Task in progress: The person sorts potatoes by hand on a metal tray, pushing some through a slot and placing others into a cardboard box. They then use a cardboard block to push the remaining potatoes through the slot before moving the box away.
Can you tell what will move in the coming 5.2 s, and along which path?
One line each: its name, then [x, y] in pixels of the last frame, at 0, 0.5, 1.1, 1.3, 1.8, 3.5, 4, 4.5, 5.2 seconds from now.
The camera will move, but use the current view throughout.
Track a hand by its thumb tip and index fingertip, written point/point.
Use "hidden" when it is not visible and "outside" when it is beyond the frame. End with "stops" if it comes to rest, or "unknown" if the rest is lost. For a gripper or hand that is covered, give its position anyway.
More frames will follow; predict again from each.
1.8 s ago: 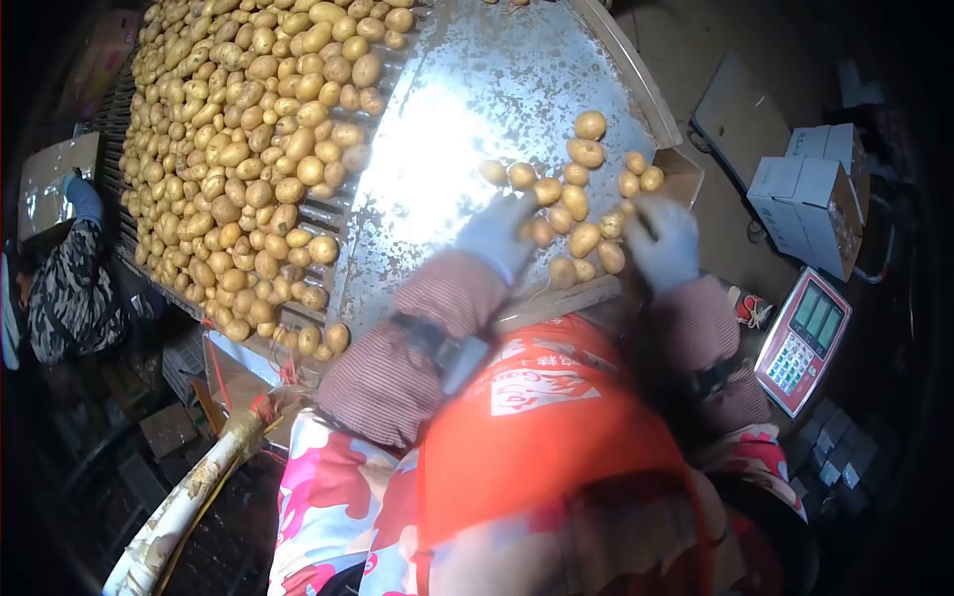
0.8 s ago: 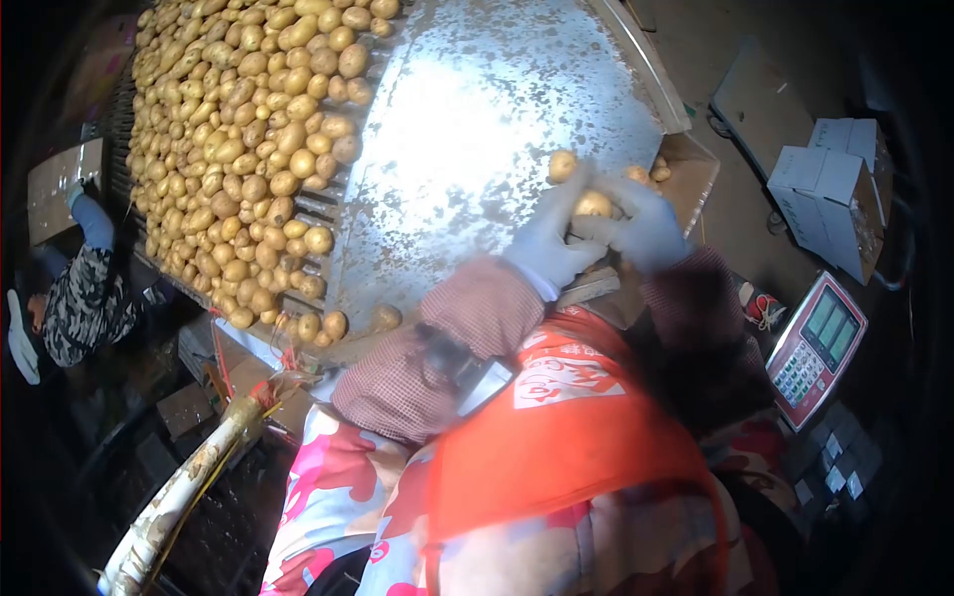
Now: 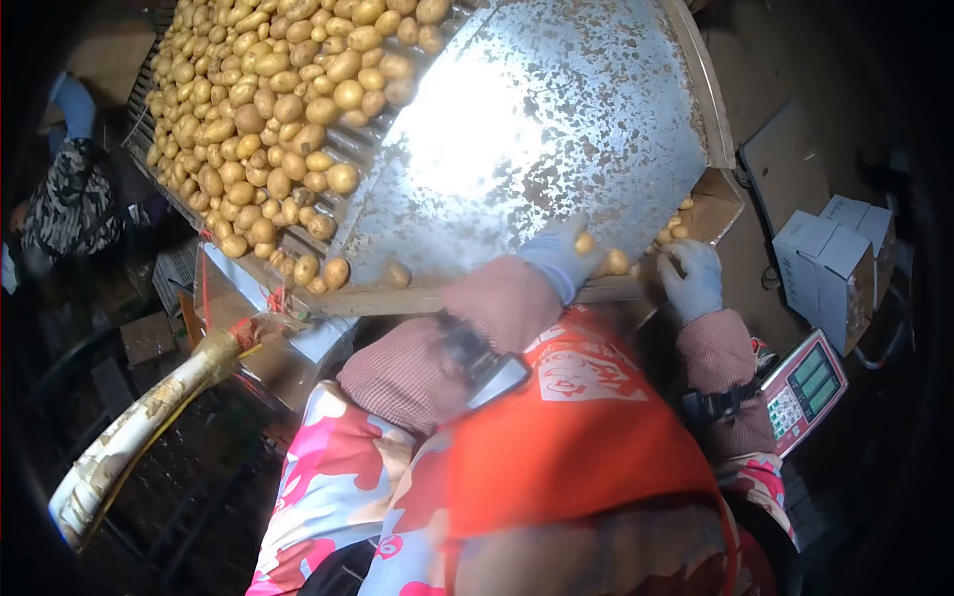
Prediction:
cardboard block with taped handle: hidden hidden hidden hidden hidden [709, 312] [709, 321] [658, 174] [651, 70]
left hand: [596, 248]/[582, 213] [554, 342]/[567, 326] [473, 392]/[474, 386] [505, 397]/[502, 393] [496, 394]/[494, 392] [632, 270]/[610, 239] [659, 279]/[662, 257] [710, 203]/[703, 196] [726, 124]/[722, 115]
right hand: [660, 262]/[663, 243] [575, 266]/[561, 242] [522, 339]/[531, 327] [511, 350]/[518, 338] [511, 264]/[510, 257] [702, 379]/[713, 353] [732, 377]/[730, 359] [680, 192]/[674, 181] [689, 107]/[681, 100]

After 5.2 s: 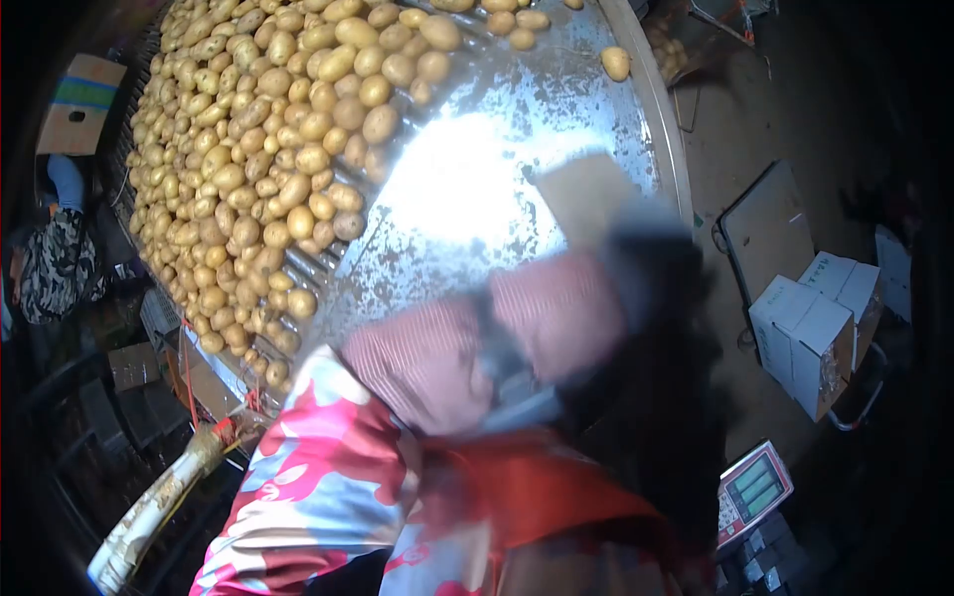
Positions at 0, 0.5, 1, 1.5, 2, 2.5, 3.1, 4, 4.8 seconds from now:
cardboard block with taped handle: [608, 223] [551, 301] [584, 175] [591, 188] [639, 437] [541, 379] [472, 243] [439, 367] [563, 420]
left hand: [682, 290]/[682, 274] [627, 402]/[640, 383] [576, 139]/[604, 120] [618, 164]/[626, 150] [647, 467]/[638, 458] [556, 446]/[549, 423] [502, 196]/[497, 203] [465, 392]/[467, 370] [585, 463]/[588, 434]
right hand: [640, 279]/[634, 264] [590, 311]/[587, 299] [580, 214]/[574, 205] [599, 202]/[588, 195] [654, 479]/[657, 460] [584, 421]/[586, 398] [493, 314]/[494, 279] [481, 418]/[480, 397] [615, 458]/[608, 444]

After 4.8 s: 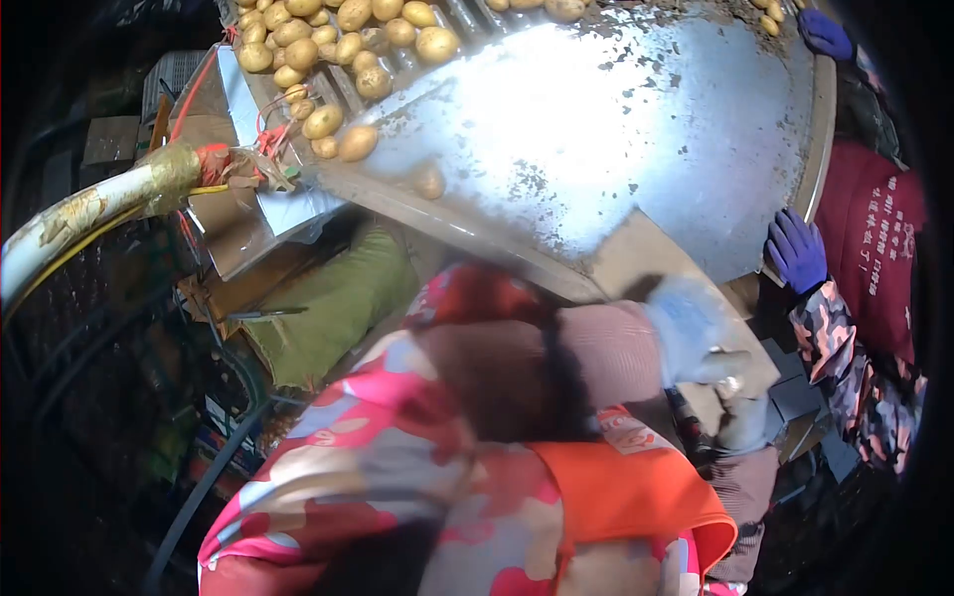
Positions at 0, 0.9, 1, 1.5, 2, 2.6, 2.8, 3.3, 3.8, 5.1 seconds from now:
cardboard block with taped handle: [689, 320] [581, 255] [558, 185] [596, 257] [591, 299] [629, 369] [676, 352] [735, 270] [789, 222] [724, 137]
left hand: [713, 372]/[717, 344] [622, 284]/[629, 269] [602, 200]/[595, 191] [624, 269]/[608, 256] [614, 305]/[630, 291] [677, 383]/[678, 372] [700, 372]/[694, 365] [745, 325]/[739, 317] [820, 224]/[808, 215] [776, 109]/[772, 107]
right hand: [719, 383]/[714, 366] [592, 331]/[595, 302] [585, 289]/[587, 257] [622, 352]/[628, 312] [612, 388]/[620, 373] [570, 425]/[586, 409] [662, 299]/[668, 286] [719, 337]/[720, 320] [795, 293]/[791, 275] [717, 182]/[707, 176]

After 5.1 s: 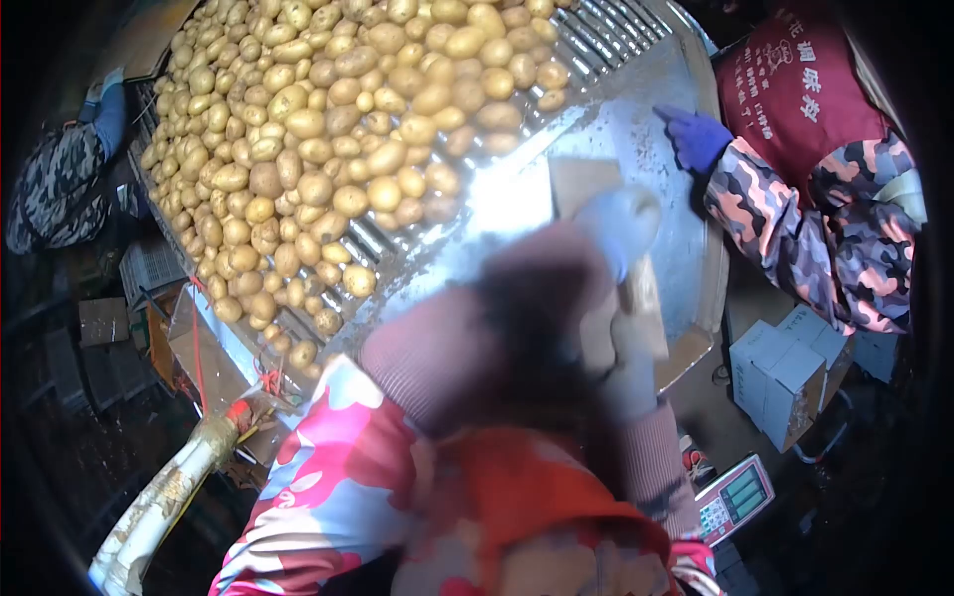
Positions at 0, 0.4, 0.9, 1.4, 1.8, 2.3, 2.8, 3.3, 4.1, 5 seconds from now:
cardboard block with taped handle: [608, 265] [649, 270] [648, 227] [618, 301] [608, 348] [497, 408] [443, 494] [368, 386] hidden hidden
left hand: [649, 217]/[648, 208] [672, 205]/[676, 194] [665, 229]/[667, 219] [653, 254]/[655, 243] [645, 327]/[643, 305] [508, 389]/[507, 360] [426, 493]/[424, 482] [401, 364]/[397, 361] [348, 361]/[320, 342] [338, 322]/[311, 302]
right hand: [613, 305]/[606, 297] [649, 298]/[644, 272] [677, 265]/[674, 238] [646, 300]/[649, 269] [643, 403]/[630, 392] [556, 449]/[542, 431] [639, 391]/[624, 391] [502, 425]/[491, 398] [384, 272]/[355, 265] [606, 314]/[614, 289]

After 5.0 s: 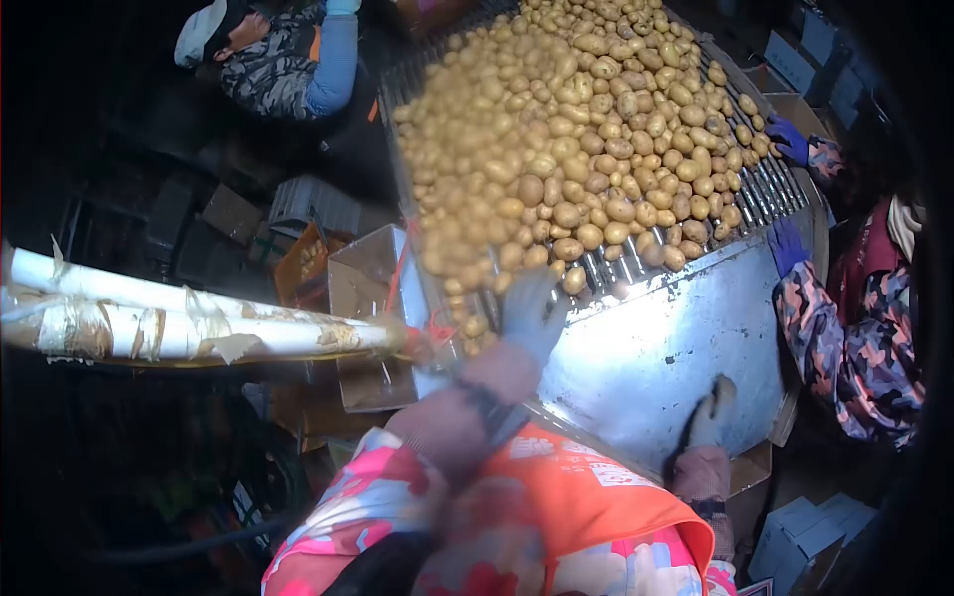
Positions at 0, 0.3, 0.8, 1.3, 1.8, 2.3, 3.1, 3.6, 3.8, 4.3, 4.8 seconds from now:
large round yellow potato: hidden hidden hidden hidden hidden hidden hidden [659, 417] [659, 417] [644, 409] [585, 398]
left hand: [563, 304]/[553, 281] [486, 185]/[469, 167] [486, 177]/[492, 160] [655, 265]/[652, 236] [557, 165]/[547, 157] [697, 210]/[687, 198] [602, 424]/[630, 421] [583, 367]/[609, 344] [595, 362]/[611, 333] [645, 413]/[652, 405] [574, 396]/[591, 398]
right hand: [709, 397]/[720, 379] [732, 408]/[750, 398] [734, 399]/[752, 385] [734, 402]/[751, 387] [740, 402]/[753, 394] [729, 405]/[752, 396] [730, 403]/[748, 395] [735, 406]/[752, 391] [736, 384]/[748, 365] [675, 409]/[680, 390] [641, 377]/[640, 356]

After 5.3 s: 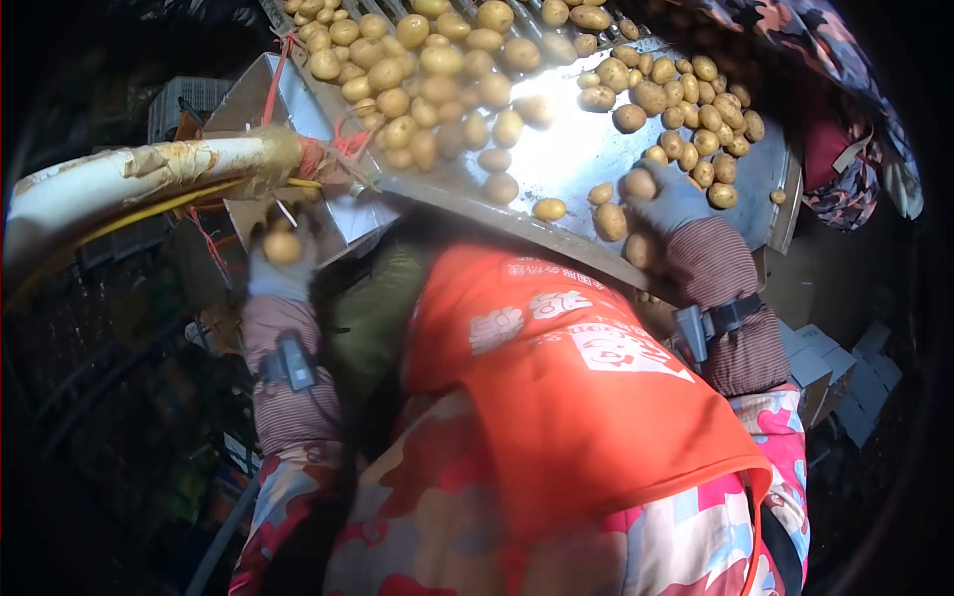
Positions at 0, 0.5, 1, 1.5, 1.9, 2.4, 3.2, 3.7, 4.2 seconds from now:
round brownish potato: [282, 246] [533, 258] [582, 242] [526, 243] [520, 242] [468, 283] hidden hidden hidden
round tan potato: hidden hidden [608, 212] [539, 206] [535, 206] [480, 244] hidden hidden hidden
left hand: [253, 228]/[274, 211] [539, 218]/[564, 232] [604, 192]/[627, 193] [522, 175]/[552, 182] [517, 178]/[551, 184] [459, 234]/[496, 227] [195, 306]/[207, 293] [493, 178]/[508, 185] [485, 146]/[509, 168]
right hand: [634, 210]/[636, 167] [651, 264]/[634, 243] [692, 147]/[687, 107] [741, 130]/[735, 117] [746, 116]/[761, 102] [670, 168]/[624, 174] [407, 281]/[396, 243] [717, 220]/[743, 211] [725, 174]/[724, 156]

